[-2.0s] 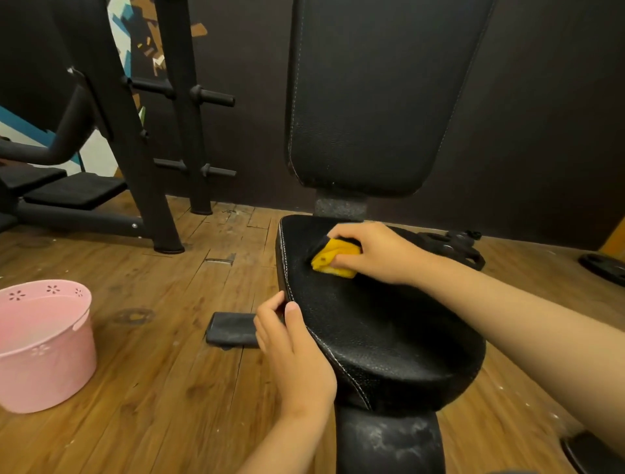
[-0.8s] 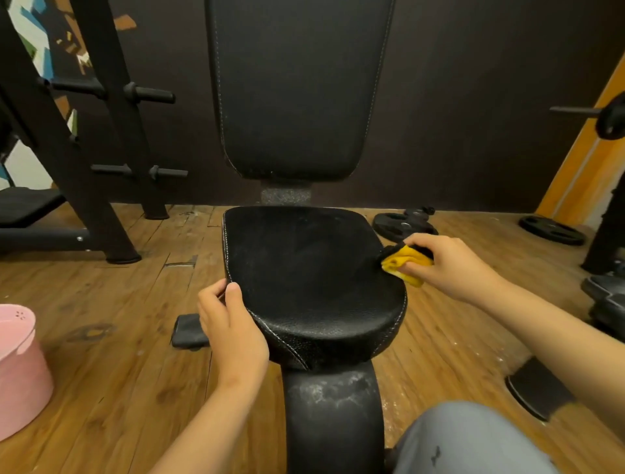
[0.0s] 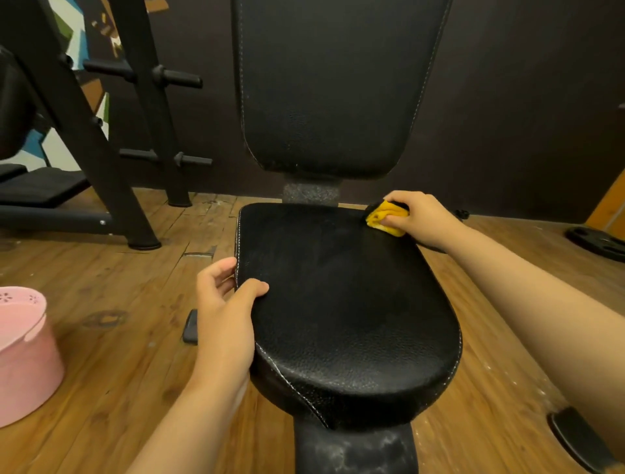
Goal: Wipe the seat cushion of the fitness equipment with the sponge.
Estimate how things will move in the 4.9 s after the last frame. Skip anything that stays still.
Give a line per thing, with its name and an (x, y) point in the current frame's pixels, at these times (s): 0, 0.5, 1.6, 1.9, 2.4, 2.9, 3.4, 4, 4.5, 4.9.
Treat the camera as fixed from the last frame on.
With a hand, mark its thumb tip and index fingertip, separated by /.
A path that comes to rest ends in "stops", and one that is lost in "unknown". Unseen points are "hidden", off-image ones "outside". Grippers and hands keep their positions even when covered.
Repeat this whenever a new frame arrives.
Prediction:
yellow and black sponge: (387, 217) (344, 239) (339, 229) (296, 193) (299, 263) (504, 304) (464, 285) (391, 211) (385, 278) (454, 272)
left hand: (261, 277)/(238, 251) (257, 280)/(241, 251) (257, 277)/(236, 249) (257, 277)/(235, 249) (249, 278)/(237, 252) (252, 274)/(241, 252) (244, 279)/(239, 258) (257, 224)/(252, 212) (244, 245)/(240, 251) (258, 266)/(290, 234)
right hand: (380, 218)/(376, 204) (338, 245)/(329, 229) (336, 235)/(327, 218) (298, 195)/(306, 182) (291, 269)/(279, 247) (489, 299)/(502, 280) (458, 286)/(459, 263) (386, 213)/(380, 195) (392, 291)/(377, 263) (444, 263)/(414, 249)

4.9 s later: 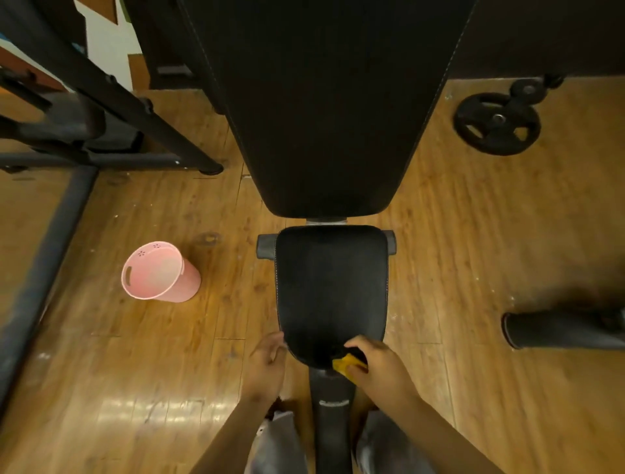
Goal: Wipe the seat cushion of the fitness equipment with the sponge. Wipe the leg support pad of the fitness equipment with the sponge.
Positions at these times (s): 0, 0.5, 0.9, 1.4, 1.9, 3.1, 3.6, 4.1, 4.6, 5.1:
yellow and black sponge: (349, 364) (351, 277) (314, 253) (376, 280) outside outside outside outside outside outside
left hand: (281, 349)/(291, 340) (285, 308)/(278, 294) (286, 306)/(279, 301) (291, 328)/(281, 311) (471, 406)/(469, 395) outside outside outside outside outside
right hand: (344, 362)/(343, 342) (350, 277)/(359, 267) (314, 254)/(319, 241) (379, 280)/(385, 270) outside outside outside outside outside outside

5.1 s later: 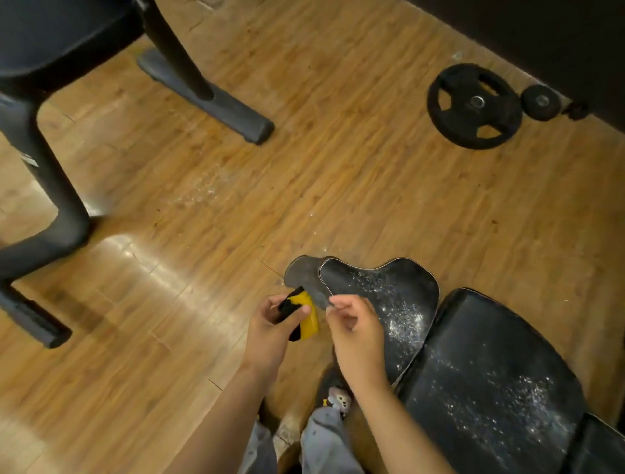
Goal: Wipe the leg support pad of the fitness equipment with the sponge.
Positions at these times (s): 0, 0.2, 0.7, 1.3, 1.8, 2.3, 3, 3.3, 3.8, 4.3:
yellow and black sponge: (298, 314) (291, 287) (313, 262) (309, 264) (306, 275) (314, 288) (309, 291) (321, 295) (322, 301) (327, 311)
left hand: (307, 307)/(296, 301) (299, 282)/(288, 278) (319, 258)/(314, 254) (313, 258)/(309, 258) (310, 270)/(303, 265) (321, 286)/(309, 281) (313, 286)/(303, 283) (324, 290)/(315, 289) (324, 297)/(317, 291) (332, 307)/(327, 302)
right hand: (327, 309)/(326, 303) (336, 263)/(333, 266) (339, 246)/(337, 253) (335, 244)/(333, 251) (336, 243)/(335, 251) (335, 241)/(333, 250) (333, 242)/(335, 256) (331, 242)/(331, 256) (323, 258)/(328, 263) (335, 270)/(342, 263)

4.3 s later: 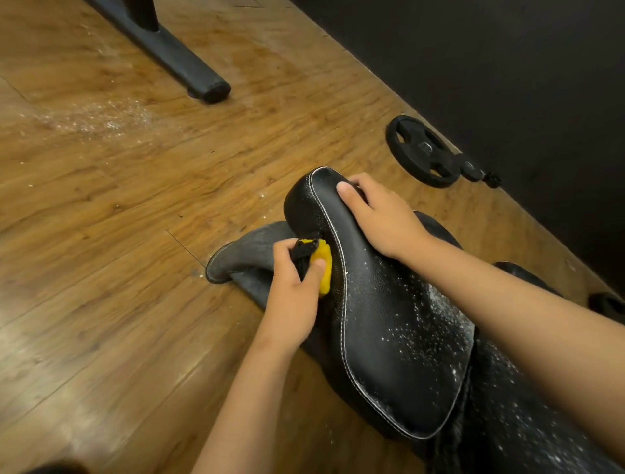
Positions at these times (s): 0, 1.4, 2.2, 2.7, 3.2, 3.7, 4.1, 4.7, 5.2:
yellow and black sponge: (312, 263) (339, 413) (361, 441) (320, 392) (308, 284) (341, 181) (349, 144) (366, 143) (313, 156)
left hand: (322, 255)/(316, 242) (344, 395)/(330, 426) (360, 414)/(352, 436) (342, 371)/(324, 363) (330, 277)/(319, 270) (357, 182)/(347, 169) (356, 155)/(340, 119) (339, 154)/(342, 118) (312, 173)/(309, 180)
right hand: (338, 183)/(341, 189) (338, 176)/(342, 190) (339, 184)/(346, 196) (339, 182)/(347, 188) (344, 181)/(351, 187) (358, 187)/(354, 184) (372, 142)/(362, 141) (356, 122)/(357, 129) (305, 149)/(300, 153)

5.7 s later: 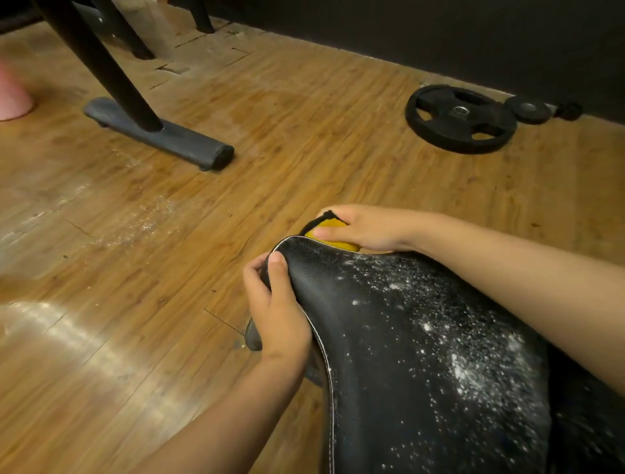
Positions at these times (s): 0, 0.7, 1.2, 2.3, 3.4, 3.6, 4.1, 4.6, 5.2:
yellow and black sponge: (329, 232) (410, 226) (507, 245) (304, 221) (307, 308) (336, 249) (351, 253) (376, 234) (345, 233)
left hand: (269, 254)/(278, 257) (269, 252)/(280, 258) (269, 252)/(278, 257) (258, 255)/(282, 262) (271, 274)/(269, 256) (275, 273)/(272, 255) (280, 271)/(271, 258) (288, 268)/(267, 260) (318, 267)/(256, 267)
right hand: (313, 234)/(314, 239) (392, 232)/(393, 233) (487, 247)/(488, 247) (279, 221)/(290, 216) (280, 317)/(290, 295) (312, 239)/(330, 233) (329, 246)/(346, 235) (354, 230)/(379, 202) (325, 233)/(347, 214)

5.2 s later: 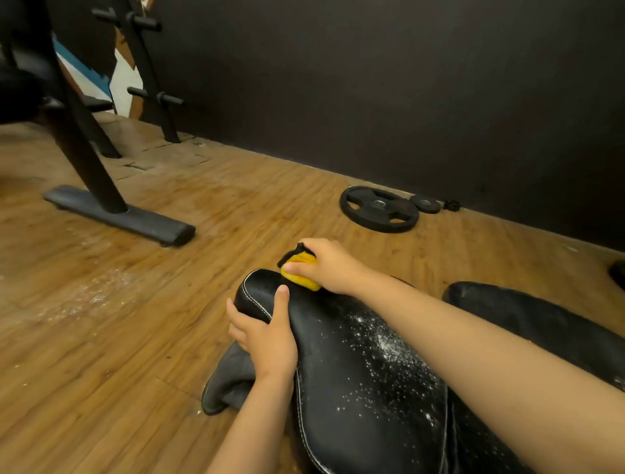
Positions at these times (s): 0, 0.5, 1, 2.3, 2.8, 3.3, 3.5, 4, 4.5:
yellow and black sponge: (299, 268) (377, 264) (373, 260) (420, 285) (427, 296) (436, 329) (420, 302) (426, 299) (408, 303)
left hand: (281, 286)/(230, 298) (281, 286)/(231, 295) (280, 286)/(232, 294) (276, 284)/(234, 291) (281, 289)/(231, 289) (303, 319)/(304, 295) stops
right hand: (285, 265)/(299, 256) (362, 262)/(370, 253) (358, 264)/(366, 252) (416, 290)/(414, 279) (422, 302)/(423, 292) (428, 337)/(427, 327) (414, 307)/(416, 299) (415, 294)/(424, 288) (396, 300)/(403, 295)

